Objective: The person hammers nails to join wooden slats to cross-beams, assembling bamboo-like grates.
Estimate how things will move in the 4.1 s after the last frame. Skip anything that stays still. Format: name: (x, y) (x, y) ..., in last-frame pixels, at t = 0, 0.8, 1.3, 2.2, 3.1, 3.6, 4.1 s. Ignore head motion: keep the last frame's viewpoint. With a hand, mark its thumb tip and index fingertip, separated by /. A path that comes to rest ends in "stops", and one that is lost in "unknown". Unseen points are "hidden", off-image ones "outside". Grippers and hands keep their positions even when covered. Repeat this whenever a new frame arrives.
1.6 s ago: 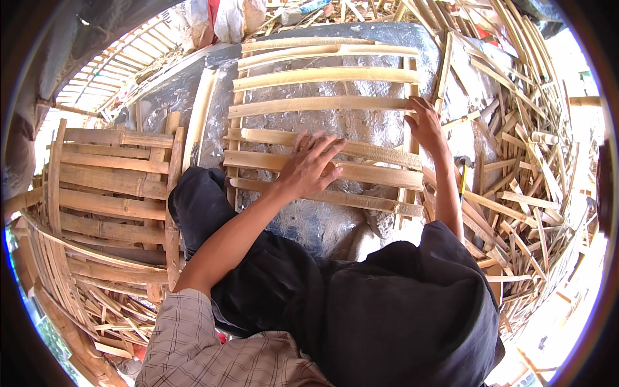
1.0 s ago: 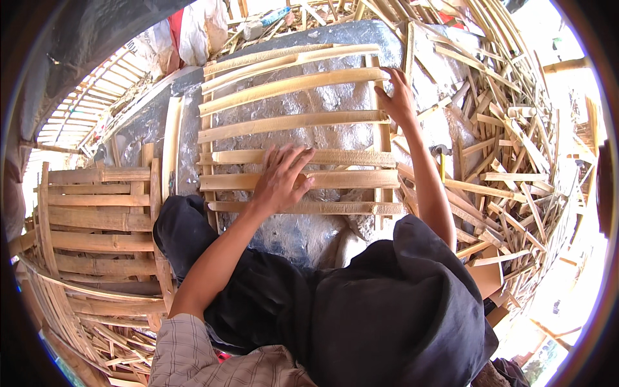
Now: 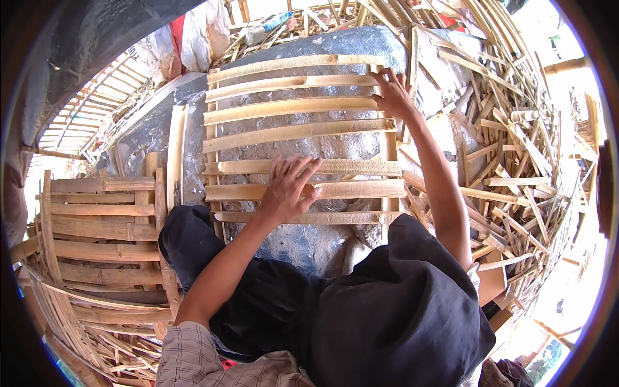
narrow brownish bamboo slat: (310, 218) (310, 218) (310, 218) (310, 218) (310, 218) (310, 218) (301, 209)
left hand: (316, 190)/(319, 161) (318, 191)/(320, 161) (317, 191)/(320, 162) (316, 191)/(319, 161) (317, 189)/(320, 159) (318, 182)/(318, 154) (215, 159)/(215, 152)
right hand: (376, 99)/(370, 72) (377, 81)/(383, 61) (373, 86)/(370, 68) (372, 88)/(370, 64) (369, 82)/(369, 67) (392, 196)/(404, 169) (390, 192)/(404, 170)

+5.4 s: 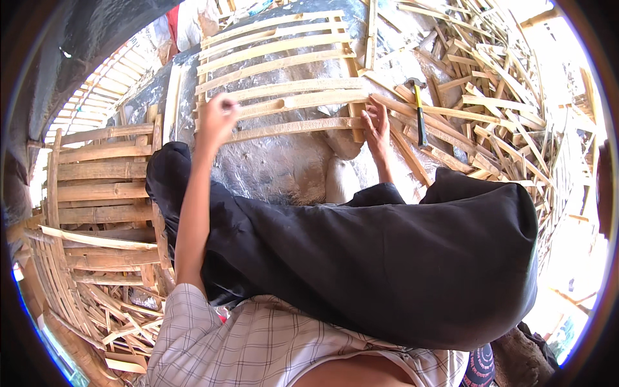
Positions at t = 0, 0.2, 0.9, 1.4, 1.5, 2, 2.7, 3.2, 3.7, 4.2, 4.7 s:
left hand: (232, 106)/(232, 106) (301, 112)/(301, 111) (347, 112)/(348, 111) (361, 116)/(364, 114) (359, 114)/(361, 111) (359, 118)/(360, 107) stops

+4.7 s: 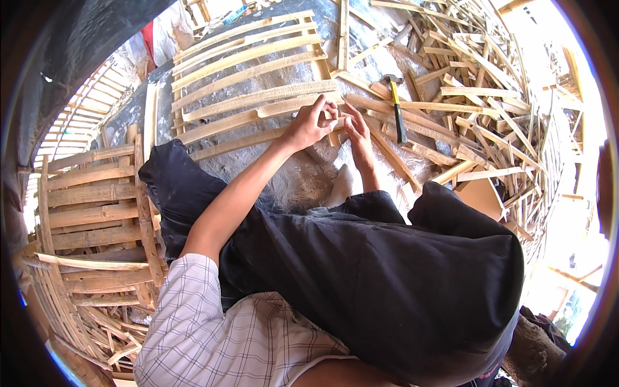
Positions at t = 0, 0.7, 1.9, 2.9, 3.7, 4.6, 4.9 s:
claw hammer with yellow and black handle: (397, 104) (407, 97) (365, 145) (373, 147) (366, 149) (373, 136) (372, 142)
left hand: (337, 122)/(333, 108) (339, 122)/(333, 106) (334, 125)/(330, 106) (331, 117)/(328, 113) (324, 117)/(321, 113) (316, 116)/(315, 114) (323, 118)/(320, 116)
right hand: (346, 119)/(345, 105) (408, 114)/(411, 123) (383, 176)/(389, 175) (381, 178)/(389, 177) (379, 177)/(387, 173) (380, 169)/(390, 170) (384, 177)/(393, 173)

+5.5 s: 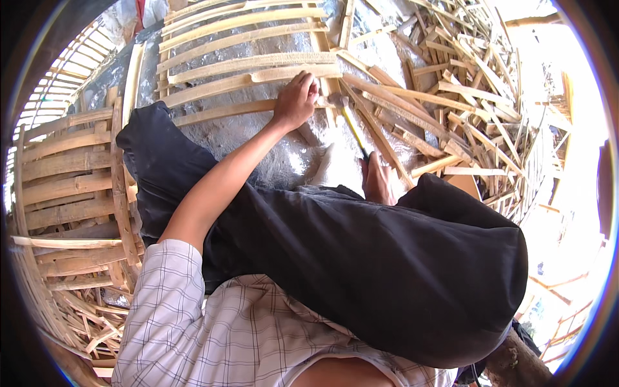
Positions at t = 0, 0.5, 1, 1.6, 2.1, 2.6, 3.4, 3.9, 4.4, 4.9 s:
claw hammer with yellow and black handle: (355, 133) (364, 128) (397, 136) (369, 122) (360, 87) (369, 90) (359, 87) stops
left hand: (312, 92)/(311, 90) (312, 93)/(309, 90) (309, 91)/(308, 89) (310, 106)/(304, 87) (311, 110)/(309, 94) (312, 110)/(312, 96) (312, 108)/(314, 95) (313, 108)/(319, 94) (312, 107)/(317, 92) (316, 100)/(318, 80)
right hand: (367, 155)/(377, 152) (365, 162)/(372, 161) (374, 156)/(384, 159) (357, 152)/(365, 161) (326, 119)/(346, 121) (323, 127)/(348, 116) (321, 119)/(344, 113) (321, 118)/(341, 113) stops

